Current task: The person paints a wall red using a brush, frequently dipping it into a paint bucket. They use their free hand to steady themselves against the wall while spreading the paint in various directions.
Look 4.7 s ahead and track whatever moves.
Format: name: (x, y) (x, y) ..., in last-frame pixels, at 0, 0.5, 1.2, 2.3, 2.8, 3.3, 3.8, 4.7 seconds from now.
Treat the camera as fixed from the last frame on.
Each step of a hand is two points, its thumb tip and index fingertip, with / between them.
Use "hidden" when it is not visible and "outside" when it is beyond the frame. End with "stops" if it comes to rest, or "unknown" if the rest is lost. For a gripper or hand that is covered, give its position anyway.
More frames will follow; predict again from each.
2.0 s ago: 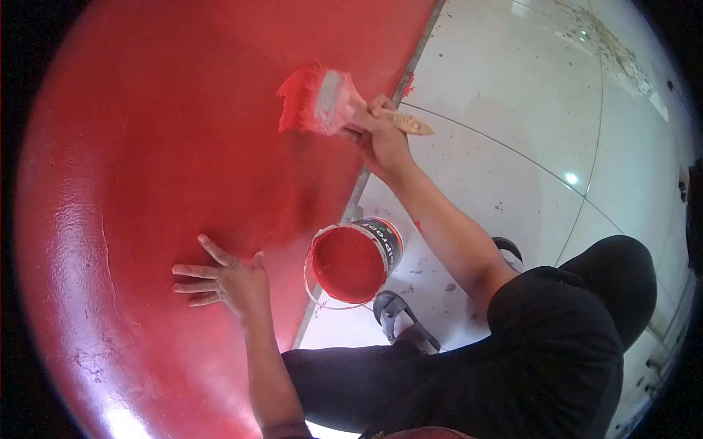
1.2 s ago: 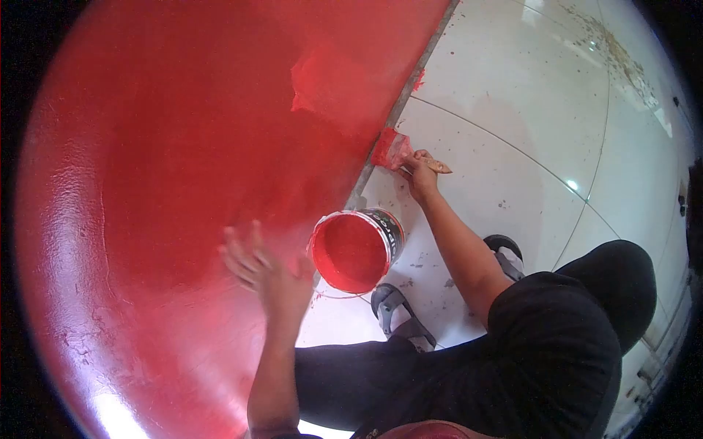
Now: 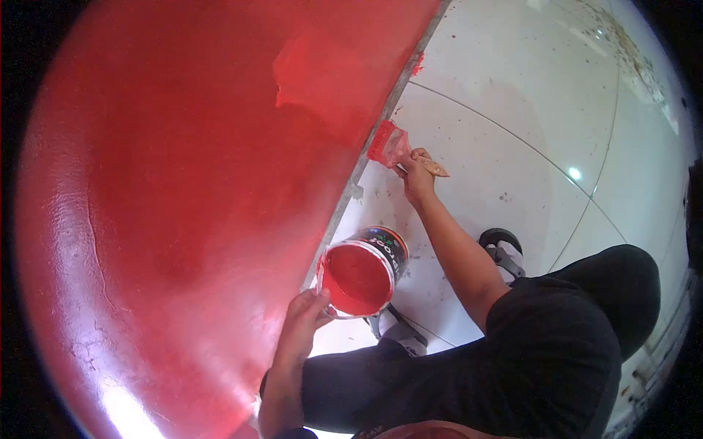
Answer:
wide paintbrush with wooden handle: (399, 151) (388, 139) (382, 150) (379, 149) (320, 115) (343, 88) (316, 53) (182, 9)
left hand: (327, 293)/(333, 299) (313, 266)/(309, 258) (266, 259)/(244, 238) (219, 254)/(162, 249) (220, 253)/(162, 246) (221, 258)/(153, 254) (208, 278)/(129, 279) (211, 284)/(126, 279)
right hand: (401, 154)/(412, 157) (385, 141)/(397, 141) (384, 152)/(393, 152) (380, 148)/(392, 148) (313, 119)/(332, 121) (350, 94)/(372, 96) (331, 37)/(331, 45) outside

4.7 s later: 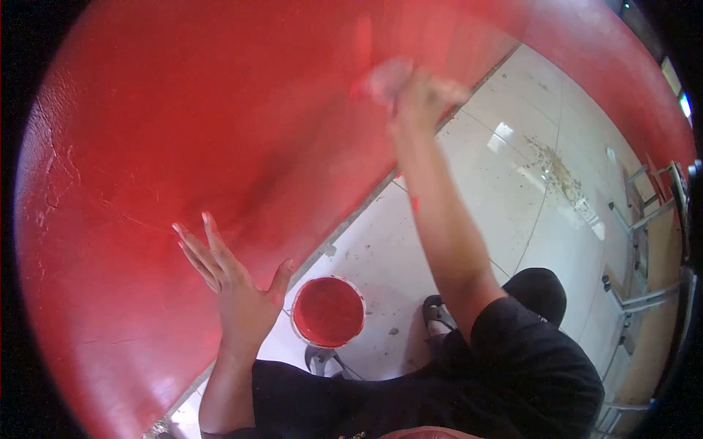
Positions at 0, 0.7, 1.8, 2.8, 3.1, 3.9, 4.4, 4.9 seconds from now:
wide paintbrush with wooden handle: (398, 83) (385, 134) hidden (376, 82) (376, 210) (375, 218) (365, 198) (369, 209)
left hand: (289, 260)/(207, 214) (275, 242)/(245, 194) (299, 263)/(258, 207) (286, 278)/(246, 222) (283, 275)/(252, 219) (286, 268)/(254, 217) (281, 260)/(253, 210) (283, 261)/(254, 212)
right hand: (413, 63)/(414, 76) (404, 119)/(391, 128) unknown

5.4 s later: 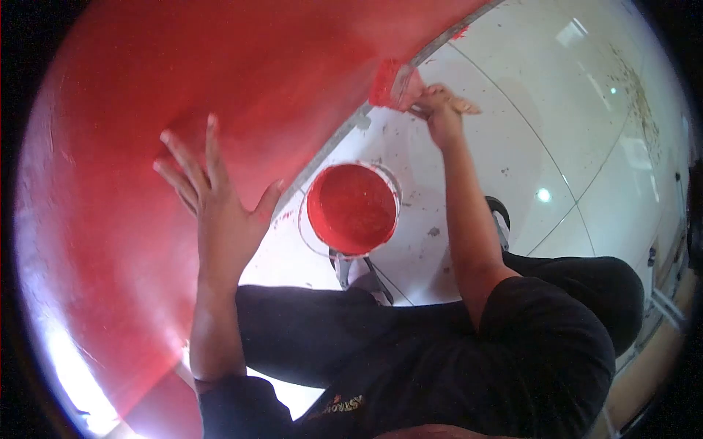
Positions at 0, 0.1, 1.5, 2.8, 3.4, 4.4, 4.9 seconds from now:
wide paintbrush with wooden handle: (411, 89) (388, 91) (364, 142) (436, 76) (417, 95) (434, 107) (427, 46)
bucket of red paint: (353, 209) (353, 209) (353, 209) (365, 198) (356, 206) stops
left hand: (273, 184)/(213, 119) (268, 192)/(212, 130) (274, 212)/(199, 140) (341, 204)/(338, 192) (335, 216)/(327, 200) (258, 176)/(193, 136) (265, 163)/(191, 137)
right hand: (422, 98)/(426, 88) (412, 91)/(407, 74) (399, 145)/(391, 133) (447, 85)/(455, 88) (418, 102)/(427, 103) (434, 110)/(442, 111) (427, 65)/(441, 68)

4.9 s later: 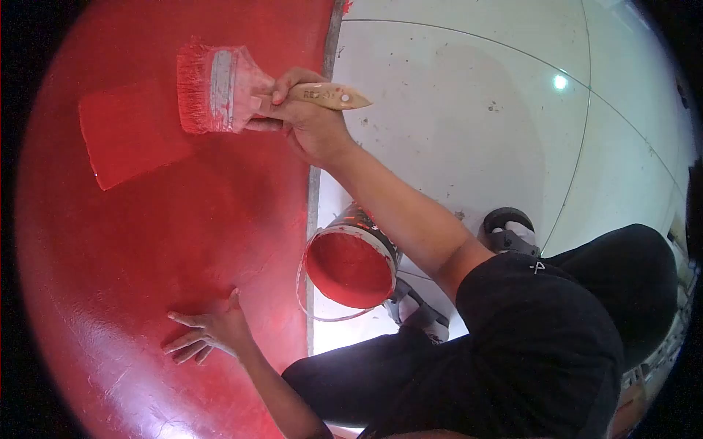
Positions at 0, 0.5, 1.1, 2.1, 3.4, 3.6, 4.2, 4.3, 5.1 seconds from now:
wide paintbrush with wooden handle: (247, 91) (329, 132) (273, 128) (223, 129) (197, 147) (305, 143) hidden (38, 163) hidden
right hand: (269, 108)/(286, 95) (332, 141)/(334, 136) (288, 135)/(299, 127) (246, 144)/(266, 139) (213, 153)/(228, 131) (314, 146)/(322, 132) unknown

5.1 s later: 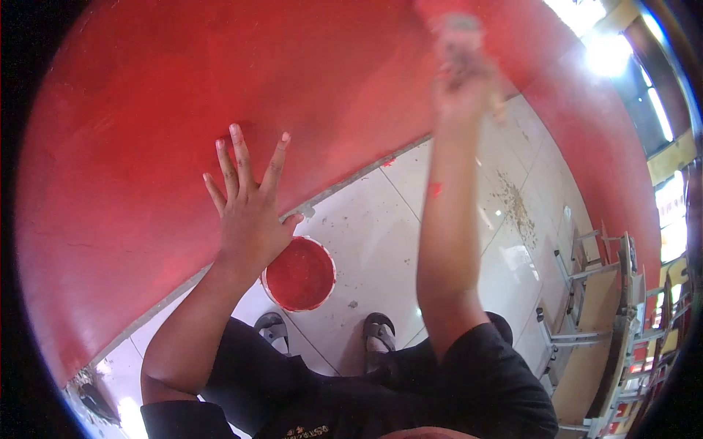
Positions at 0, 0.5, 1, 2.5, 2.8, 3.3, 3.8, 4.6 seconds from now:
wide paintbrush with wooden handle: (461, 46) (381, 127) (475, 36) (412, 119) (356, 168) (377, 150) (345, 204) (309, 260)
right hand: (482, 45)/(473, 44) (394, 116)/(378, 117) (494, 39)/(487, 31) (414, 128)/(422, 136) (354, 178)/(360, 182) (377, 160)/(382, 165) (345, 207)/(351, 209) (316, 267)/(312, 266)

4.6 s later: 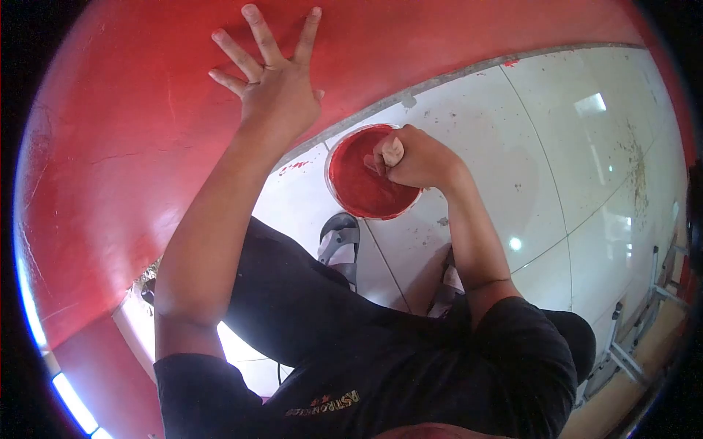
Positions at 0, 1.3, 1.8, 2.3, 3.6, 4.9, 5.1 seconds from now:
wide paintbrush with wooden handle: (382, 158) (537, 41) hidden hidden hidden hidden hidden
right hand: (390, 169)/(385, 167) (550, 66)/(562, 73) unknown

